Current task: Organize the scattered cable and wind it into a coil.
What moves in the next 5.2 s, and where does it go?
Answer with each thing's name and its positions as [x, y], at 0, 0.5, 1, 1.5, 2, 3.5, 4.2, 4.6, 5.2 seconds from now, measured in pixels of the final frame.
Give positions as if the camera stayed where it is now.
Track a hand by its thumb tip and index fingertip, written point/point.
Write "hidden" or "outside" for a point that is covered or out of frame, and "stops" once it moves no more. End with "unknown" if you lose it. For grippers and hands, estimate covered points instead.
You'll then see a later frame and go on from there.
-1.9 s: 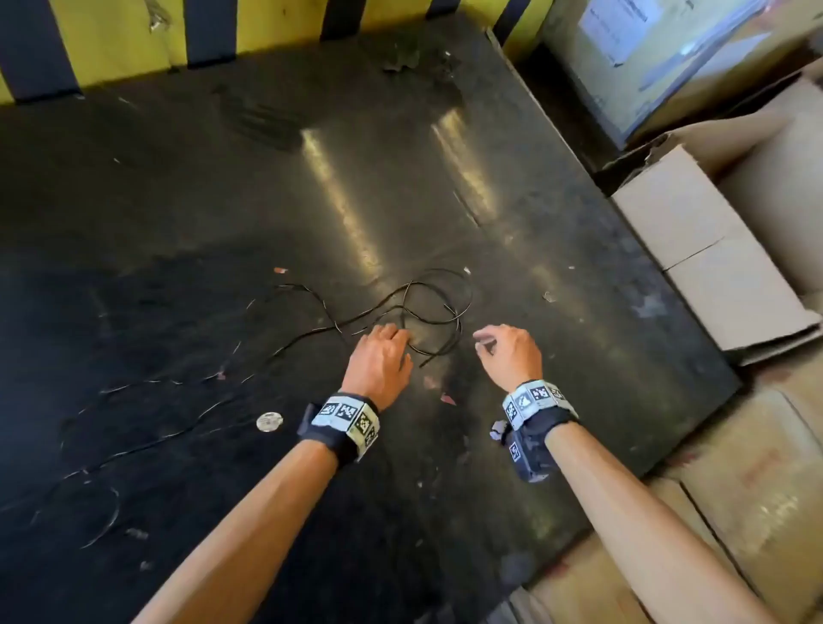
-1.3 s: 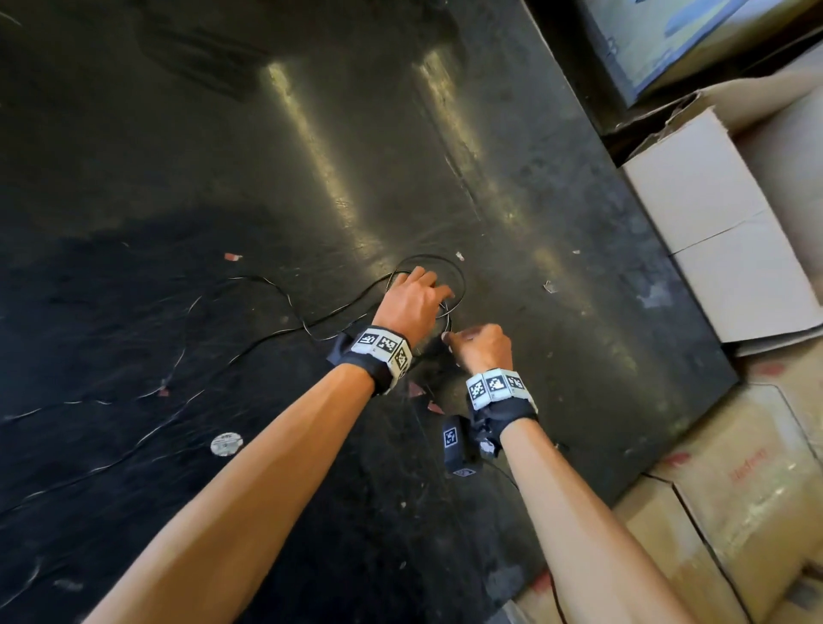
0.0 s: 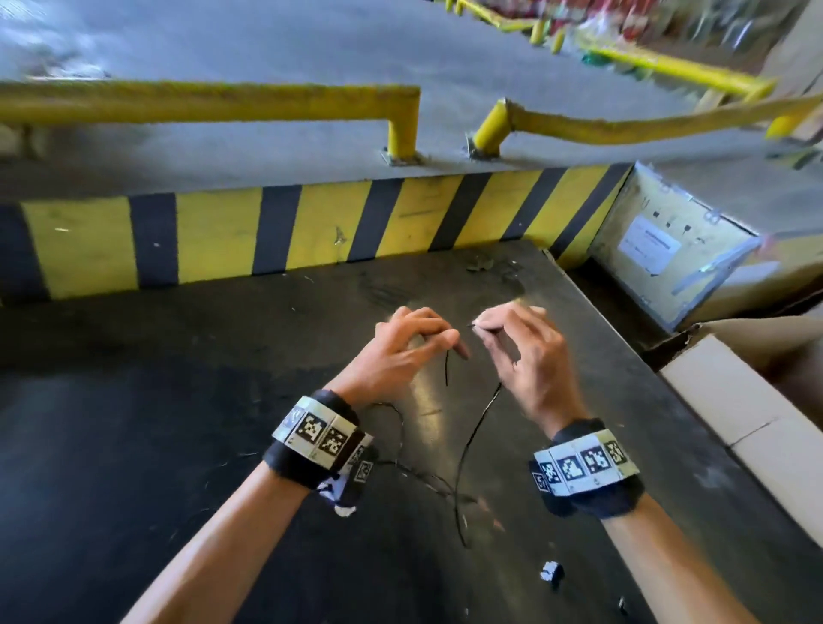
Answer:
black cable: [463, 450] [338, 381] [253, 288] [411, 416] [426, 369] [435, 341] [356, 204] [354, 237] [394, 208]
left hand: [457, 337]/[468, 359] [261, 196]/[320, 222] outside [167, 83]/[204, 93] [246, 131]/[285, 137] [348, 177]/[372, 178] [330, 117]/[378, 108] [355, 170]/[383, 174] [383, 139]/[431, 124]
right hand: [480, 328]/[482, 330] [324, 245]/[319, 247] [260, 339]/[240, 377] [299, 300]/[304, 333] [314, 132]/[331, 154] [445, 107]/[427, 165] [375, 299]/[360, 336] [456, 278]/[464, 322] [383, 282]/[371, 309]

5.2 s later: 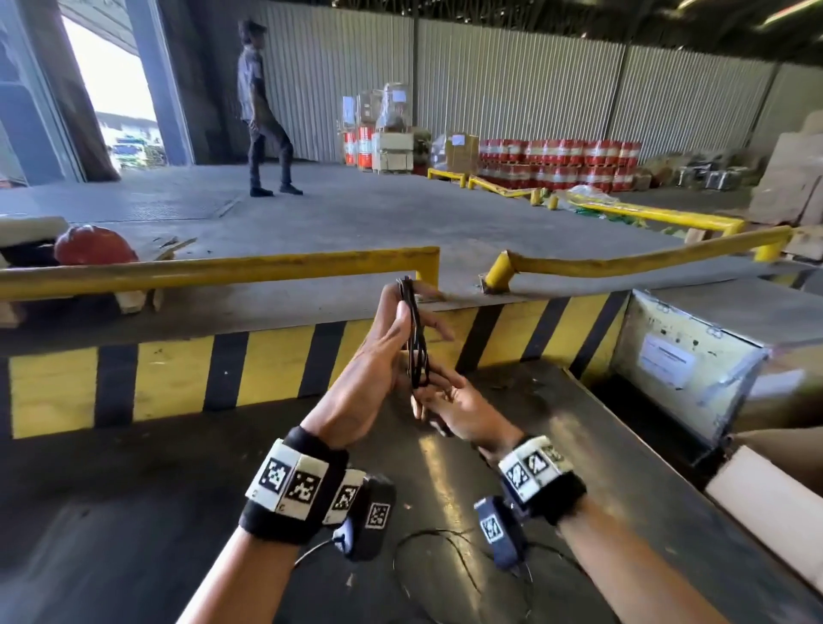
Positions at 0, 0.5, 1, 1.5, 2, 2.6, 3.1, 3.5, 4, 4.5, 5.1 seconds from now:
black cable: [415, 337] [386, 364] [424, 357] [350, 341] [400, 360] [322, 334] [366, 366] [316, 336] [339, 378] [314, 321] [329, 386]
left hand: [406, 305]/[431, 295] [387, 330]/[403, 328] [411, 332]/[433, 312] [356, 302]/[362, 295] [393, 338]/[415, 321] [326, 306]/[340, 296] [347, 347]/[379, 331] [304, 312]/[325, 292] [334, 353]/[360, 345] [291, 299]/[320, 276] [330, 364]/[353, 348]
right hand: [409, 386]/[401, 404] [451, 307]/[456, 332] [416, 351]/[404, 344] [420, 399]/[425, 424] [405, 285]/[404, 305] [349, 437]/[366, 473] [368, 273]/[374, 292] [326, 428]/[335, 466] [372, 266]/[375, 292] [330, 413]/[328, 441] [366, 313]/[372, 336]

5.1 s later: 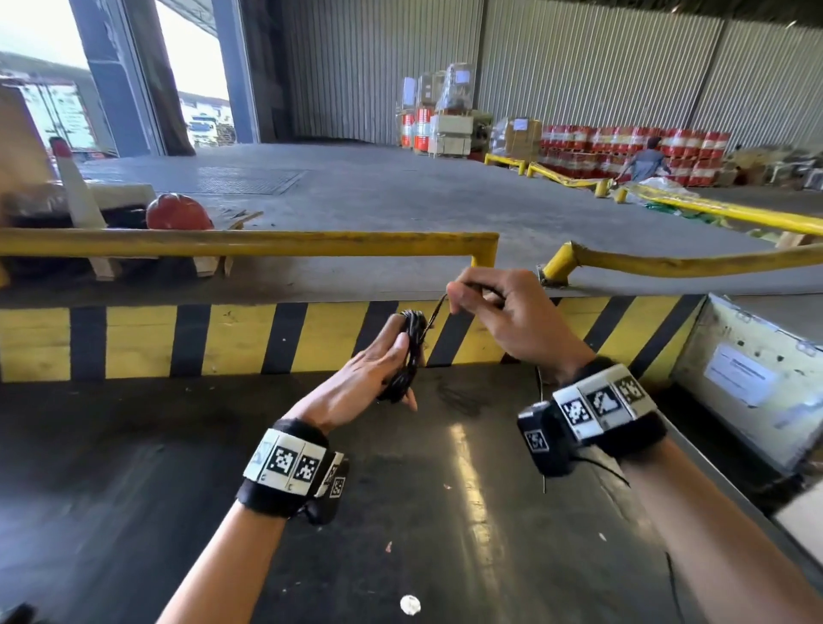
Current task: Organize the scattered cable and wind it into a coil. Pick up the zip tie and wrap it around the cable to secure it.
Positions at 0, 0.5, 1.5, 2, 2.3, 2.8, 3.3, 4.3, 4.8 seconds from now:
black cable: [406, 356] [394, 340] [405, 423] [409, 432] [418, 447] [442, 465] [495, 596] outside outside
left hand: [410, 335]/[429, 322] [379, 319]/[413, 297] [407, 394]/[435, 386] [393, 397]/[443, 390] [403, 405]/[455, 402] [450, 443]/[436, 440] [478, 555]/[473, 591] outside outside
right hand: [450, 288]/[453, 311] [403, 360]/[388, 368] [420, 370]/[426, 359] [447, 380]/[417, 376] [439, 402]/[420, 381] [461, 436]/[445, 408] [513, 554]/[495, 528] outside outside

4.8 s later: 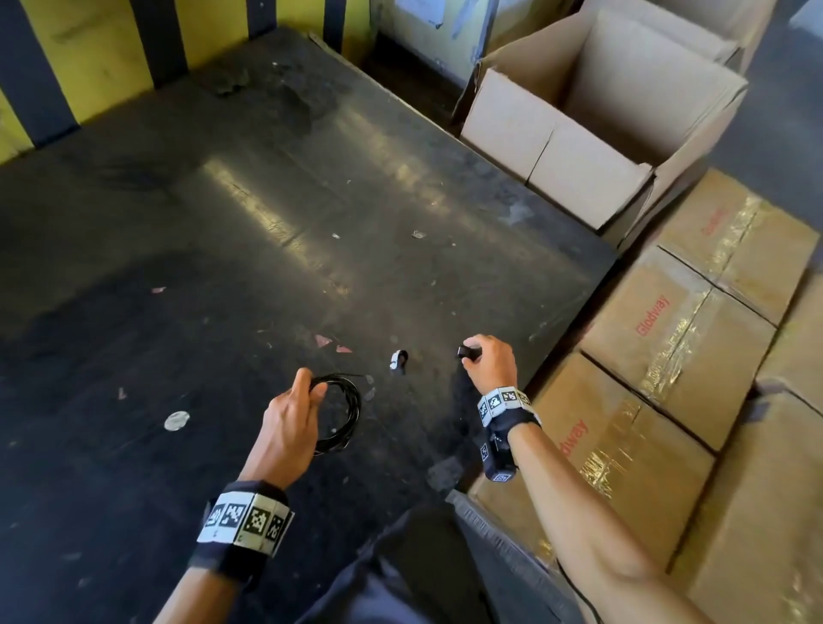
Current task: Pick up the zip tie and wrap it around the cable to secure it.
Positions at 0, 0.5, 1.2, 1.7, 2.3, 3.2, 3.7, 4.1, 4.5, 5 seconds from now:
black cable: [332, 413] [328, 424] [309, 430] [285, 443] [246, 474] [229, 508] [237, 502] [247, 492] [263, 486] [282, 473]
black velcro cable tie: [468, 351] [470, 352] [442, 337] [412, 347] [271, 379] [228, 446] [232, 444] [245, 445] [255, 424] [268, 408]
left hand: [319, 384]/[313, 398] [317, 394]/[313, 407] [295, 400]/[291, 417] [263, 413]/[258, 433] [224, 438]/[220, 465] [203, 471]/[198, 496] [203, 464]/[201, 494] [215, 449]/[213, 482] [229, 439]/[228, 475] [250, 444]/[259, 455]
right hand: [465, 363]/[463, 351] [466, 353]/[464, 350] [441, 338]/[442, 341] [412, 348]/[413, 344] [268, 376]/[282, 369] [241, 442]/[232, 439] [245, 427]/[215, 433] [244, 461]/[225, 430] [237, 429]/[268, 429] [253, 415]/[285, 429]

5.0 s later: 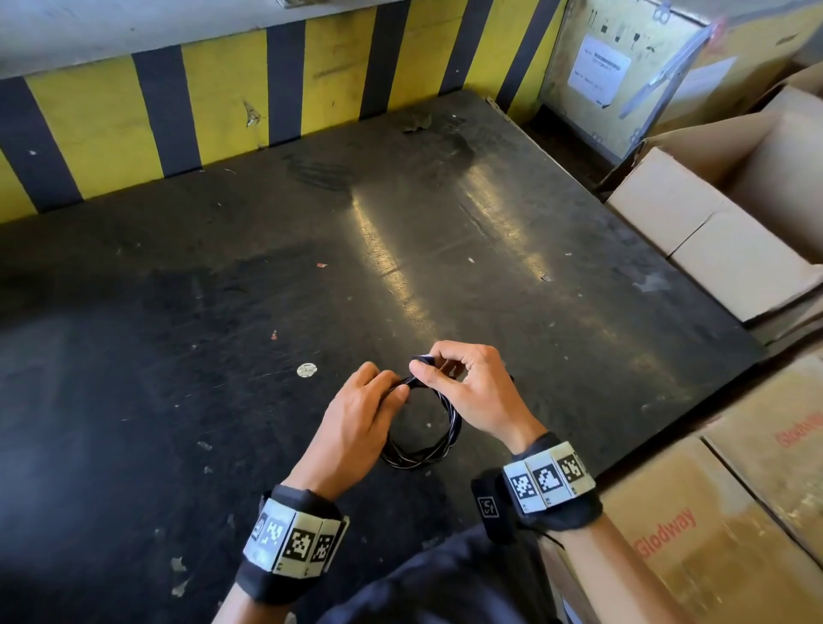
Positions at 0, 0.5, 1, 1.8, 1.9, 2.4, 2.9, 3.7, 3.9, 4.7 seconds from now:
black cable: [419, 419] [397, 429] [395, 435] [390, 400] [392, 387] [384, 324] [377, 325] [368, 305] [372, 307] [377, 378]
black velcro cable tie: [424, 363] [402, 393] [399, 401] [381, 367] [375, 353] [343, 291] [330, 297] [318, 296] [324, 300] [338, 420]
black velcro cable tie: [503, 383] [503, 383] [502, 381] [481, 351] [473, 344] [437, 319] [418, 325] [410, 307] [417, 304] [412, 339]
left hand: [404, 386]/[401, 401] [388, 404]/[382, 421] [384, 412]/[380, 424] [373, 380]/[370, 401] [370, 368]/[370, 387] [348, 318]/[367, 332] [342, 323]/[362, 331] [340, 317]/[354, 319] [347, 320]/[360, 321] [361, 353]/[357, 336]
right hand: [413, 363]/[430, 385] [514, 352]/[506, 339] [513, 385]/[490, 371] [487, 355]/[487, 342] [478, 347]/[477, 337] [425, 329]/[429, 329] [406, 334]/[428, 338] [421, 303]/[396, 299] [409, 314]/[400, 304] [410, 343]/[387, 326]

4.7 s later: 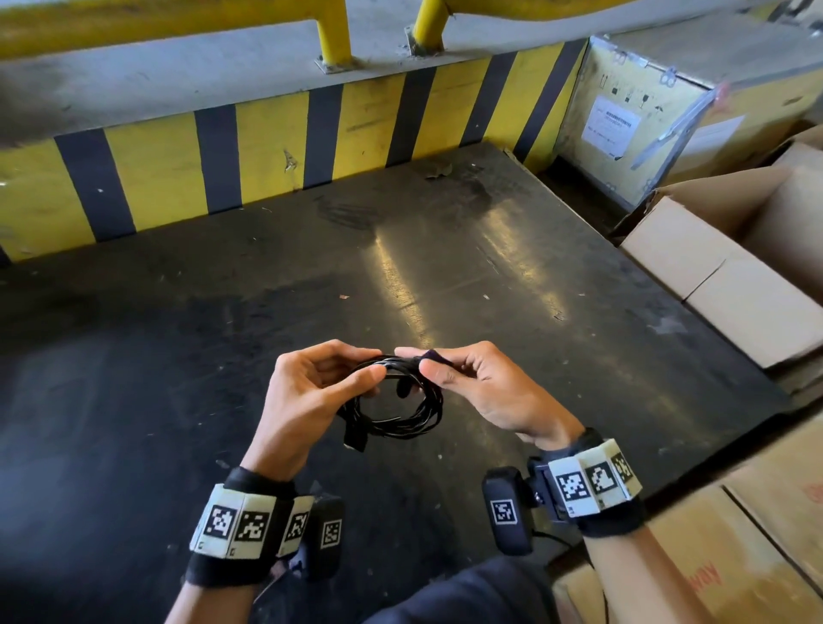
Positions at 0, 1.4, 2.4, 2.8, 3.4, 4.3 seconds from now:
black cable: [392, 398] [394, 414] [400, 434] [402, 399] [341, 414] [319, 393]
black velcro cable tie: [355, 434] [355, 454] [359, 468] [362, 430] [305, 428] [292, 397]
black velcro cable tie: [426, 363] [414, 365] [418, 386] [438, 361] [372, 388] [343, 378]
left hand: [379, 372]/[376, 357] [378, 372]/[375, 377] [386, 395]/[387, 394] [380, 400]/[371, 370] [315, 411]/[297, 443] [291, 393]/[286, 401]
right hand: [424, 367]/[403, 350] [413, 416]/[397, 365] [414, 390]/[419, 387] [427, 363]/[431, 363] [360, 389]/[369, 387] [341, 374]/[349, 371]

